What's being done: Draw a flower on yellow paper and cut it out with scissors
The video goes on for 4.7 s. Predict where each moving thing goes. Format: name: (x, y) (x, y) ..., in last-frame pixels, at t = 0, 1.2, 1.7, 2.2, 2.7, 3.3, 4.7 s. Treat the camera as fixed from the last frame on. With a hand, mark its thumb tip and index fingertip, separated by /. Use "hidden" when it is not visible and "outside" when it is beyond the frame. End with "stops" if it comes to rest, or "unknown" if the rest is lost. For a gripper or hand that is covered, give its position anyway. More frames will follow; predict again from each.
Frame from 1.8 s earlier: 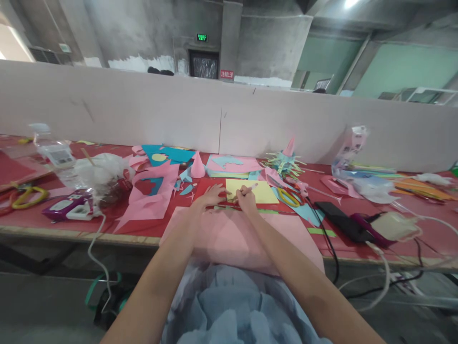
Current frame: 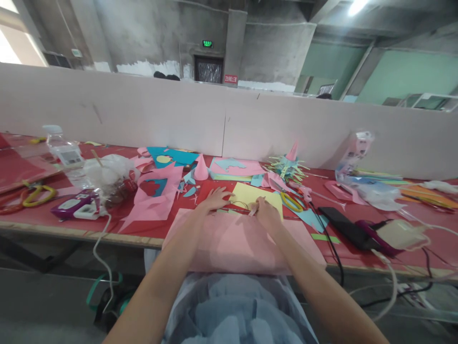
pink pen: (254, 209) (248, 192) stops
right hand: (257, 205)/(257, 203) (238, 190)/(241, 198) stops

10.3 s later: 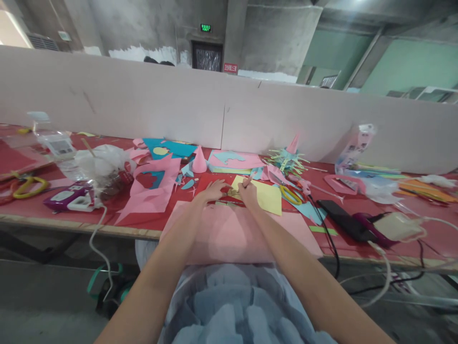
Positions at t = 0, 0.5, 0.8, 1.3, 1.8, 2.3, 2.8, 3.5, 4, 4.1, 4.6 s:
pink pen: (247, 183) (246, 183) (247, 182) (257, 188) (253, 195) (260, 187) (253, 186) stops
right hand: (241, 184)/(244, 189) (240, 184)/(244, 189) (241, 184)/(243, 189) (254, 182)/(250, 184) (249, 191)/(245, 189) (252, 178)/(246, 186) (242, 185)/(247, 191) stops

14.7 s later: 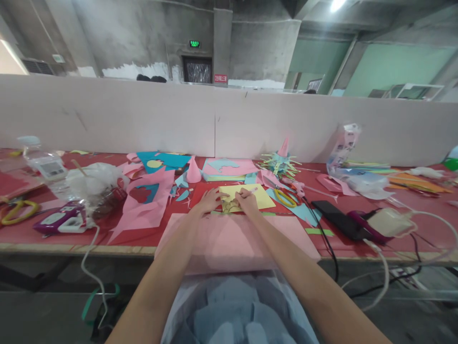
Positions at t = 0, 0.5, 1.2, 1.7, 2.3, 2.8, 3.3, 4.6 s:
yellow paper sheet: (245, 198) (245, 198) (245, 198) (241, 197) (238, 197) (239, 195) (229, 175) (238, 188)
pink pen: (248, 192) (248, 192) (252, 192) (264, 195) (259, 195) stops
left hand: (222, 201)/(228, 196) (223, 200)/(228, 196) (222, 201)/(228, 196) (227, 202)/(231, 193) (225, 198)/(222, 187) (228, 197)/(225, 184) (214, 185)/(216, 176) (215, 194)/(221, 187)
right hand: (237, 194)/(241, 200) (240, 194)/(243, 197) (245, 192)/(248, 198) (263, 185)/(260, 184) (259, 189)/(257, 187) (257, 190)/(255, 187) (258, 188)/(257, 186) (255, 190)/(256, 188)

